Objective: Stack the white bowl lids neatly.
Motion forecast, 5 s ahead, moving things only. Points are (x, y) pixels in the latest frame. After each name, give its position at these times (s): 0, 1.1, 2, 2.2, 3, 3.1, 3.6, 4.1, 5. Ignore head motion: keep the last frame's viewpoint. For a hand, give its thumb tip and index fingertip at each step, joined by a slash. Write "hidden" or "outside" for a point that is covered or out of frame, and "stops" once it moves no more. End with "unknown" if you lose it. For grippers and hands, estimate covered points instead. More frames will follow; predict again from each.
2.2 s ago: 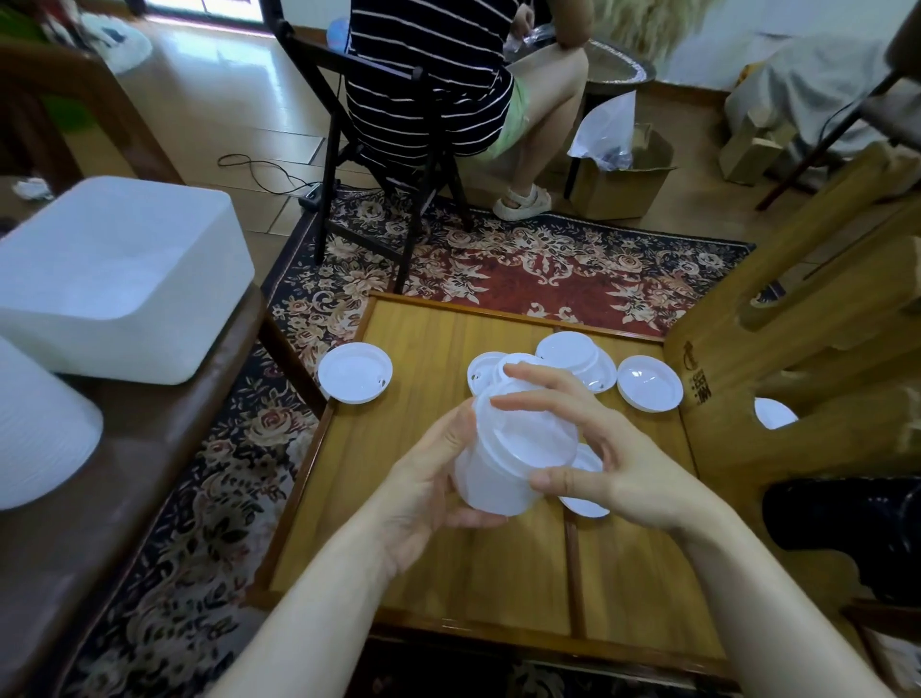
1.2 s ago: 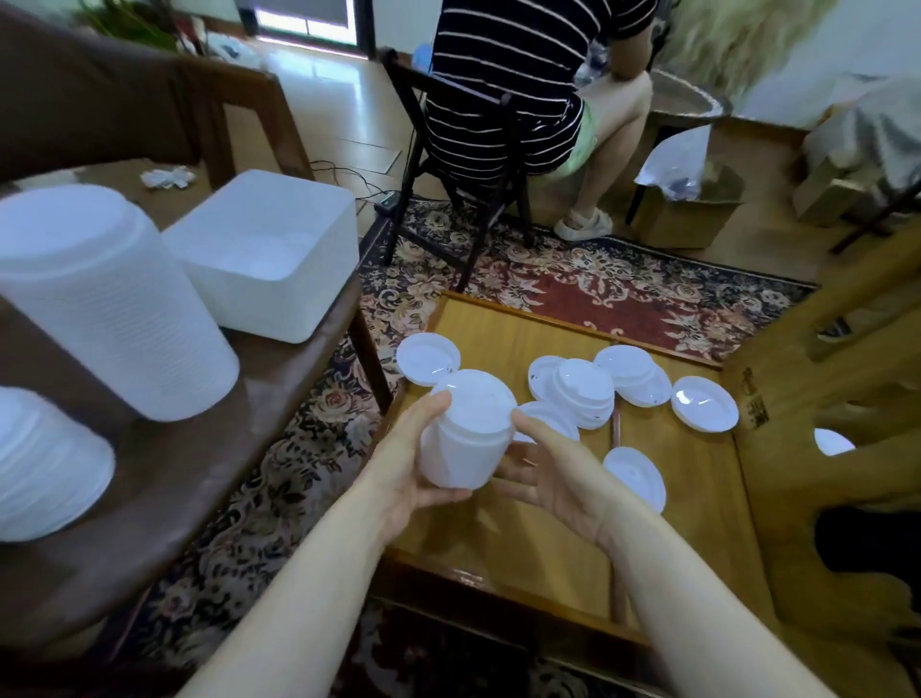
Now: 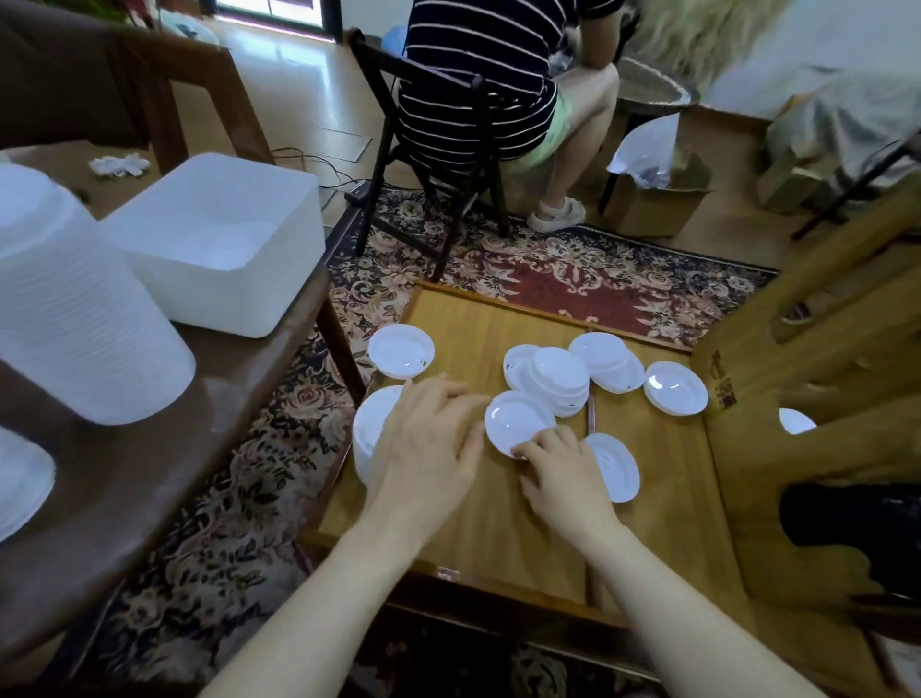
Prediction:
white plastic lid: (518, 423) (522, 437) (526, 438) (522, 437) (525, 441) (526, 444) (519, 449) (520, 458) (510, 447)
white plastic lid: (558, 373) (562, 368) (568, 411) (559, 409) (548, 429) (545, 428) (541, 431) (522, 437) (512, 425)
left hand: (477, 420)/(485, 402) (512, 414)/(512, 418) (527, 411)/(535, 415) (519, 410)/(523, 413) (526, 404)/(542, 412) (543, 416)/(538, 415) (524, 413)/(526, 423) (519, 421)/(512, 418) (506, 406)/(506, 406)
right hand: (530, 473)/(515, 457) (571, 379)/(583, 345) (541, 417)/(552, 366) (544, 445)/(543, 378) (535, 465)/(530, 383) (532, 465)/(530, 384) (515, 466)/(528, 388) (553, 433)/(556, 379) (554, 414)/(578, 375)

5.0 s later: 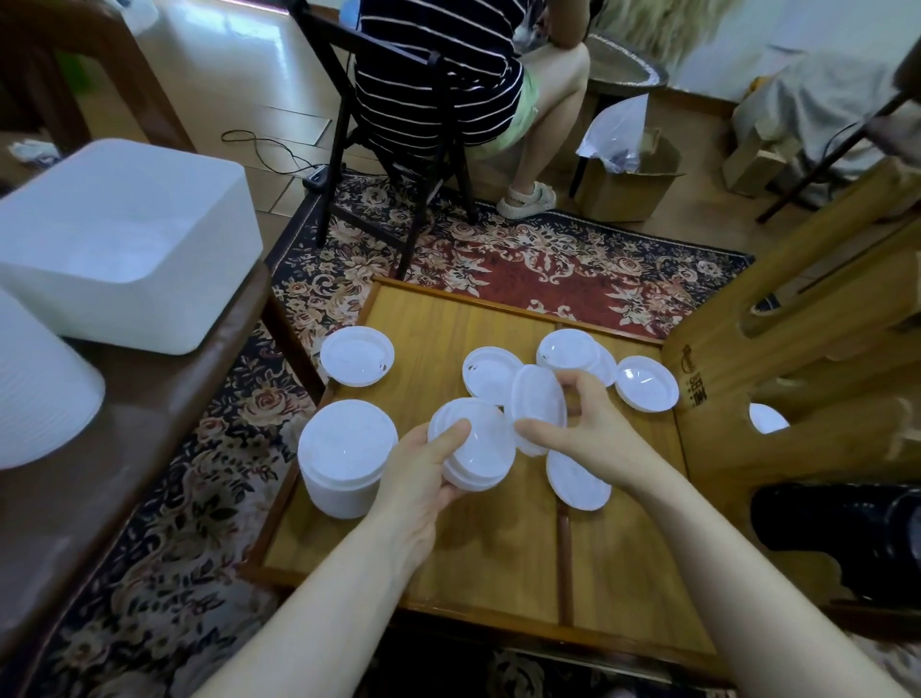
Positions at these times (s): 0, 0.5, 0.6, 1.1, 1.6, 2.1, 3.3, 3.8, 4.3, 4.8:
white plastic lid: (472, 462) (481, 469) (482, 472) (485, 476) stops
white plastic lid: (535, 409) (513, 445) (516, 450) (514, 466) (521, 465) (491, 463) (483, 458) hidden hidden hidden
white plastic lid: (489, 374) (489, 374) (489, 374) (489, 374) (489, 374) (489, 374) (533, 431) (523, 438) (530, 446) (516, 456)
left hand: (467, 419)/(468, 416) (459, 418)/(487, 421) (457, 423)/(487, 423) (496, 434)/(498, 429) (492, 427)/(509, 440) (486, 439)/(482, 443) (481, 438)/(470, 405) (484, 439)/(483, 409) (466, 421)/(481, 410) (467, 417)/(488, 411)
right hand: (519, 424)/(544, 380) (494, 474)/(505, 388) (498, 483)/(506, 392) (486, 504)/(504, 401) (481, 497)/(509, 421) (534, 402)/(522, 373) (568, 420)/(551, 405) (500, 467)/(524, 394) (532, 489)/(515, 393) (521, 497)/(501, 404)

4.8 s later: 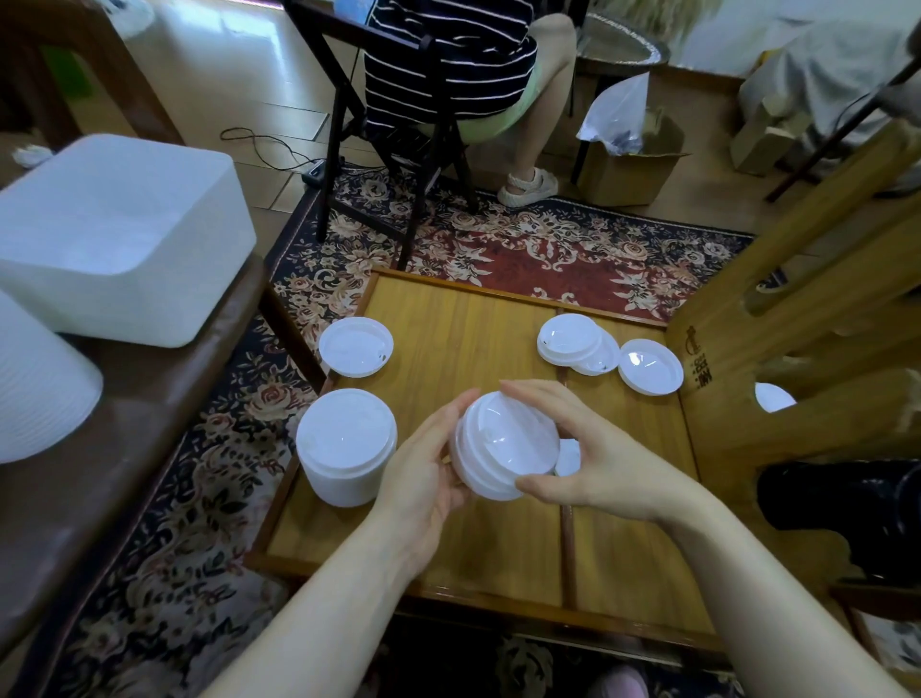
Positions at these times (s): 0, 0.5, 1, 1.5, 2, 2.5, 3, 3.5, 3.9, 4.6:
white plastic lid: (512, 439) (508, 443) (497, 444) (485, 445) (483, 453) (484, 441) hidden hidden hidden hidden
white plastic lid: (355, 347) (355, 347) (355, 347) (355, 347) (376, 334) (480, 320) (501, 399) (511, 436) (517, 433) (515, 448)
left hand: (463, 402)/(485, 396) (470, 405)/(483, 396) (485, 426)/(477, 392) (465, 435)/(464, 405) (463, 446)/(464, 415) (465, 436)/(467, 403) (470, 400)/(469, 387) (469, 413)/(480, 393) (463, 423)/(473, 393) (496, 420)/(487, 400)
right hand: (520, 481)/(497, 388) (499, 484)/(495, 392) (487, 485)/(489, 392) (472, 357)/(448, 338) (410, 373)/(381, 356) (498, 334)/(502, 330) (504, 448)/(528, 373) (503, 480)/(502, 382) (494, 467)/(516, 381) (497, 484)/(500, 388)

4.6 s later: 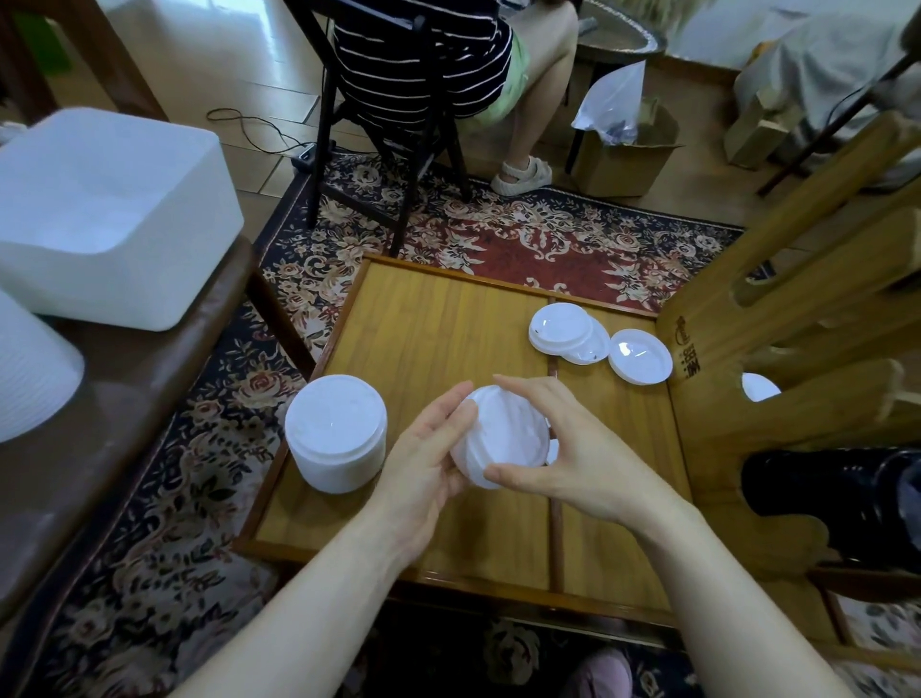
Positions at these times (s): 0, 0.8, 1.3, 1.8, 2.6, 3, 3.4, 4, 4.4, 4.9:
white plastic lid: (482, 452) (496, 452) (493, 448) (484, 446) (472, 445) (471, 446) (481, 447) (490, 440) (490, 440) (484, 432)
white plastic lid: (505, 433) (505, 434) (499, 424) (488, 425) hidden hidden hidden hidden hidden hidden
white plastic lid: (560, 327) (560, 327) (558, 326) (548, 344) (501, 409) (493, 422) (492, 428) (494, 423) (492, 423) (487, 415)
white plastic lid: (591, 345) (591, 345) (591, 345) (591, 345) (591, 345) (591, 345) (591, 345) (591, 376) (594, 389) (574, 343)
left hand: (487, 406)/(478, 387) (496, 427)/(493, 384) (494, 426)/(485, 388) (479, 424)/(476, 386) (445, 388)/(461, 378) (451, 398)/(465, 378) (490, 424)/(473, 377) (478, 420)/(474, 377) (476, 416)/(474, 379) (471, 403)/(465, 373)
right hand: (486, 470)/(491, 375) (485, 489)/(482, 379) (543, 344)/(570, 295) (539, 360)/(562, 312) (492, 442)/(518, 364) (477, 458)/(497, 371) (465, 455)/(507, 389) (592, 403)/(593, 378) (603, 417)/(593, 408) (594, 358)/(592, 350)

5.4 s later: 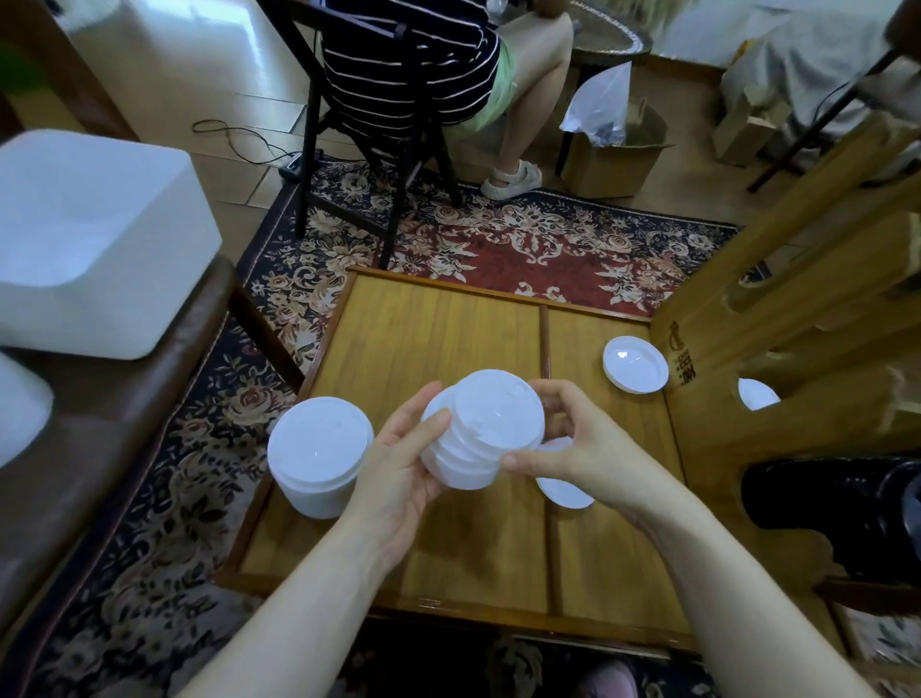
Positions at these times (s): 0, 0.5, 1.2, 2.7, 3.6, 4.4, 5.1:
white plastic lid: (463, 453) (466, 450) (475, 448) (478, 452) (472, 458) (484, 445) (454, 408)
white plastic lid: (498, 413) (490, 423) (480, 430) (481, 437) hidden hidden hidden
white plastic lid: (635, 364) (635, 364) (635, 364) (548, 373) (496, 434) (489, 429) (457, 393)
left hand: (451, 418)/(445, 385) (439, 408)/(453, 387) (476, 434)/(465, 379) (477, 436)/(459, 386) (445, 407)/(461, 392) (461, 420)/(461, 387) (421, 388)/(425, 354)
right hand: (498, 462)/(516, 384) (467, 466)/(497, 372) (450, 470)/(488, 384) (587, 377)/(571, 362) (485, 481)/(509, 379) (471, 480)/(502, 389) (433, 455)/(479, 363)

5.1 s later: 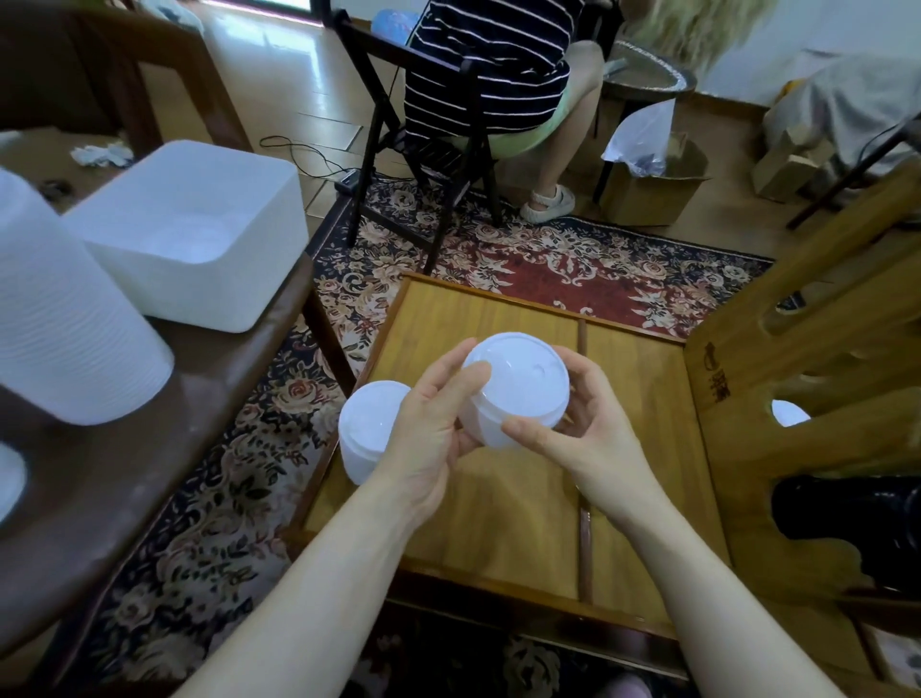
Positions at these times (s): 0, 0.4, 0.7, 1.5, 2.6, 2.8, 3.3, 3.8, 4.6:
stack of white plastic lids: (370, 430) (370, 430) (370, 430) (370, 449) (372, 460) (370, 459) (377, 452) (373, 459) (370, 459)
white plastic lid: (511, 393) (414, 357) (407, 362) (400, 390) (378, 413) (378, 410) (396, 387) (378, 411) (377, 409)
white plastic lid: (517, 379) (414, 337) (402, 354) (402, 372) (373, 396) (372, 396) (395, 365) (372, 396) (372, 395)
left hand: (487, 371)/(485, 347) (385, 329)/(395, 321) (380, 346)/(375, 333) (387, 473)/(331, 381) (401, 472)/(362, 389) stops
right hand: (494, 430)/(534, 356) (412, 397)/(448, 315) (373, 429)/(445, 287) (396, 434)/(401, 326) (379, 460)/(369, 355) (395, 457)/(359, 356) (393, 426)/(388, 335) (395, 455)/(356, 356) (369, 461)/(378, 356)

